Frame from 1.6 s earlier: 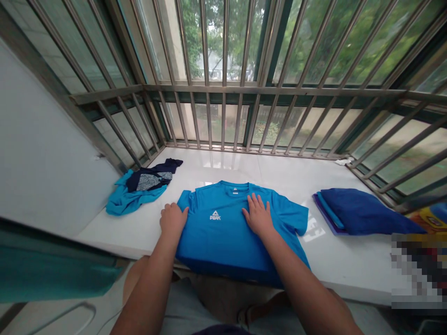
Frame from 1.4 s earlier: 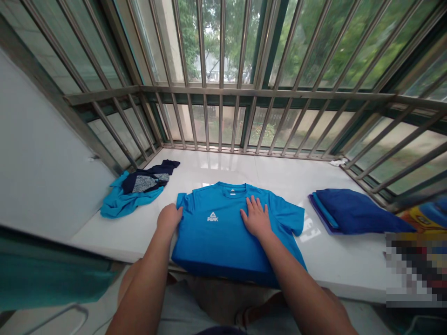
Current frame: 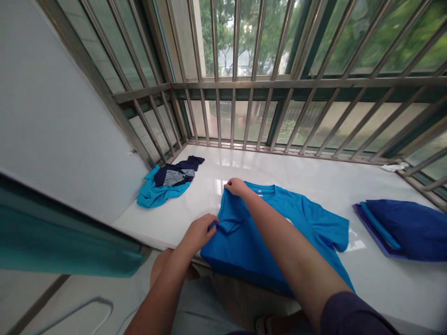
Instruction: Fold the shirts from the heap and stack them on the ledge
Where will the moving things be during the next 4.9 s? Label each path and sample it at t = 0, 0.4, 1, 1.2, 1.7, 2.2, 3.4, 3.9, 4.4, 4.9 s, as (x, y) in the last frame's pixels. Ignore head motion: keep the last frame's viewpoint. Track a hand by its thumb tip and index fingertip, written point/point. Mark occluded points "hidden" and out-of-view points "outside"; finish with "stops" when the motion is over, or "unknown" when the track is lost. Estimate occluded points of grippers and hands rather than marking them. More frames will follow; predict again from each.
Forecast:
bright blue T-shirt with white logos: (257, 242) (260, 240) (265, 237) (267, 238) (257, 235) (263, 237) (259, 236) (256, 234) (258, 232) (260, 235)
left hand: (213, 227)/(219, 224) (206, 226)/(211, 225) (230, 202)/(225, 191) (240, 201)/(237, 192) (304, 216)/(306, 209) (300, 195)/(294, 195) (283, 210)/(283, 214) (328, 266)/(322, 249) (308, 249)/(310, 239) (226, 188)/(224, 186)
right hand: (224, 187)/(227, 185) (223, 183)/(223, 182) (257, 243)/(255, 225) (314, 230)/(317, 222) (339, 218)/(341, 219) (311, 250)/(307, 247) (310, 251)/(308, 247) (335, 246)/(331, 245) (327, 249)/(319, 240) (297, 196)/(298, 194)

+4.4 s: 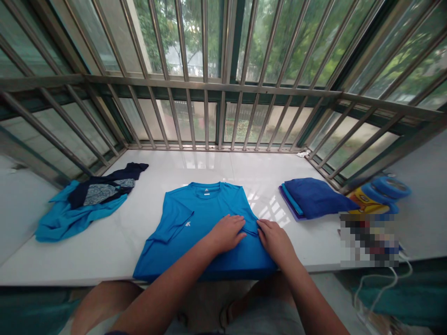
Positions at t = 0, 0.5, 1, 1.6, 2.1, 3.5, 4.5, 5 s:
bright blue T-shirt with white logos: (204, 231) (208, 232) (209, 232) (208, 246) (210, 247) (209, 247) (207, 235) (207, 236)
left hand: (244, 234)/(247, 223) (171, 193)/(170, 191) (171, 192)/(165, 194) (151, 226)/(155, 225) (165, 219)/(166, 214) (171, 219)/(167, 217) (168, 213)/(169, 206) (162, 210)/(162, 202)
right hand: (259, 229)/(255, 223) (239, 188)/(240, 186) (245, 187)/(245, 187) (258, 226)/(256, 226) (251, 212)/(251, 207) (247, 218)/(251, 216) (238, 219)/(233, 215) (250, 209)/(248, 207)

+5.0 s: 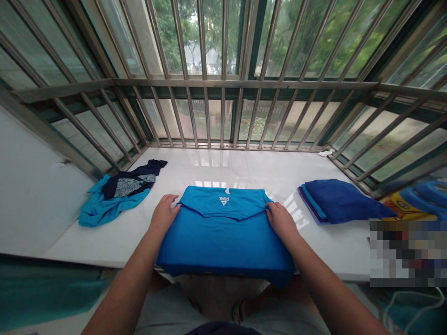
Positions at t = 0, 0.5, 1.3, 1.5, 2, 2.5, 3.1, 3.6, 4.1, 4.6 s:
bright blue T-shirt with white logos: (223, 233) (224, 233) (225, 232) (225, 227) (228, 234) (228, 234) (227, 235) (225, 223) (226, 233) (226, 232)
left hand: (180, 205)/(180, 198) (176, 202)/(176, 205) (191, 190)/(190, 188) (190, 177)/(188, 176) (182, 223)/(186, 219) (198, 212)/(199, 201) (187, 201)/(187, 195) (182, 185)/(181, 185) (169, 246)/(172, 242) (168, 241)/(173, 235)
right hand: (267, 209)/(264, 207) (269, 209)/(267, 209) (259, 192)/(258, 190) (261, 180)/(260, 178) (277, 223)/(271, 219) (255, 216)/(255, 202) (265, 205)/(264, 195) (268, 193)/(269, 191) (289, 248)/(277, 240) (292, 244)/(280, 236)

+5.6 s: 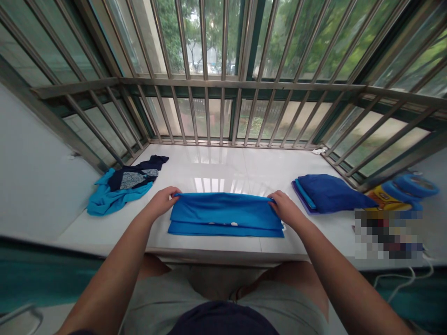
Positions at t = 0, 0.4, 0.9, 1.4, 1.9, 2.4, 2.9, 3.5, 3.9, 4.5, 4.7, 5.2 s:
bright blue T-shirt with white logos: (225, 215) (226, 226) (227, 226) (229, 225) (231, 225) (233, 241) (233, 228) (252, 227) (235, 225) (226, 225) (225, 227) (220, 228)
left hand: (179, 198)/(181, 197) (166, 235)/(174, 232) (188, 219)/(190, 214) (183, 229)/(187, 225) (190, 219)/(191, 214) (166, 249)/(171, 251) (180, 219)/(176, 223) (184, 216)/(181, 214) (201, 224)/(202, 225) (201, 222)/(198, 225) (204, 223)/(196, 223) (195, 228)/(196, 228)
right hand: (270, 202)/(267, 200) (282, 241)/(274, 233) (267, 224)/(263, 216) (280, 235)/(273, 228) (274, 225)/(273, 219) (297, 265)/(291, 262) (286, 228)/(289, 229) (299, 217)/(303, 221) (254, 205)/(253, 203) (205, 242)/(207, 221) (206, 251)/(205, 226) (234, 218)/(238, 205)

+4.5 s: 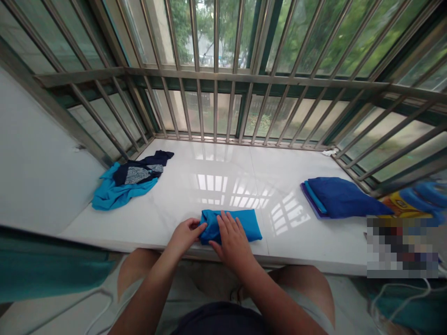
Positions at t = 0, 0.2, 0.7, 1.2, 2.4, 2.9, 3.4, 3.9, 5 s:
bright blue T-shirt with white logos: (232, 225) (230, 227) (226, 228) (222, 234) (350, 190) stops
navy shirt with patterned shoulders: (142, 169) (142, 169) (142, 169) (142, 169) (142, 169) (142, 169) (149, 167) (230, 212) (292, 266)
left hand: (208, 223)/(203, 225) (210, 223)/(202, 223) (201, 229)/(202, 228) (197, 211)/(198, 203) (202, 221)/(201, 214) (183, 200)/(183, 194) (142, 169)/(140, 170) (230, 248)/(234, 251) (244, 272)/(240, 226)
right hand: (211, 243)/(213, 221) (211, 253)/(211, 226) (241, 219)/(245, 206) (199, 252)/(196, 244) unknown

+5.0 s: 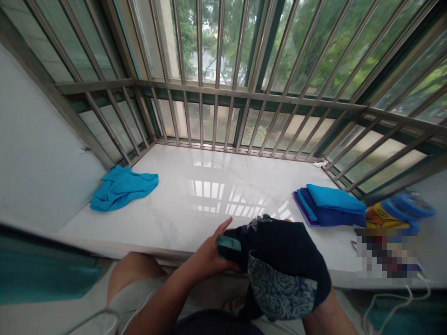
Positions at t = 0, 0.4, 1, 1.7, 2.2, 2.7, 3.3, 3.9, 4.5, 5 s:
navy shirt with patterned shoulders: (279, 265) (243, 255) (215, 256) (255, 254) (260, 251) (237, 221) (219, 220) (224, 229) (226, 233) (226, 234)
left hand: (236, 273)/(234, 230) (198, 225)/(202, 220) (225, 200)/(232, 208) (230, 289)/(230, 278) (206, 266)/(209, 265) (196, 194)/(197, 182) (196, 200)/(192, 192) (185, 206)/(175, 206) (219, 212)/(216, 213) (213, 198)/(208, 196)

